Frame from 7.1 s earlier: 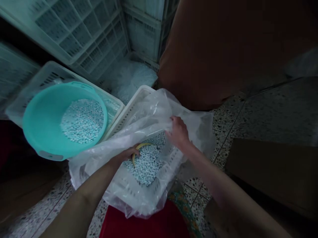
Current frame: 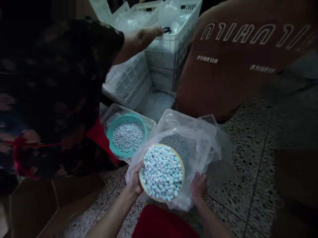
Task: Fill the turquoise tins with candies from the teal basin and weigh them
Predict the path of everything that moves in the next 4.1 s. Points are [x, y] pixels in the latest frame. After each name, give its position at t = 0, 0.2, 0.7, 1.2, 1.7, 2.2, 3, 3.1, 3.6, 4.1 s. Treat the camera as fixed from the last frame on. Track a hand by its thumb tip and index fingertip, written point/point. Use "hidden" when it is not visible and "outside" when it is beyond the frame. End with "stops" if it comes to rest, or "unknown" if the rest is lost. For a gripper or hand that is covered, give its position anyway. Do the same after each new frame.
yellow plastic bowl: [145, 162] [138, 161] [113, 131] [150, 152] [172, 150] [181, 157] [177, 171] [176, 171] [175, 162] [116, 137]

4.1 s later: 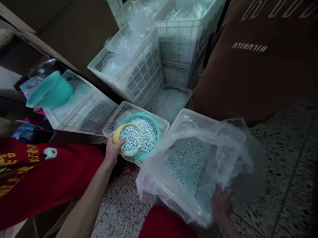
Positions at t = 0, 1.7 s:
yellow plastic bowl: [127, 139] [180, 162]
left hand: [124, 140]/[116, 132] [140, 164]/[135, 158]
right hand: [218, 184]/[222, 188] [210, 168]/[221, 165]

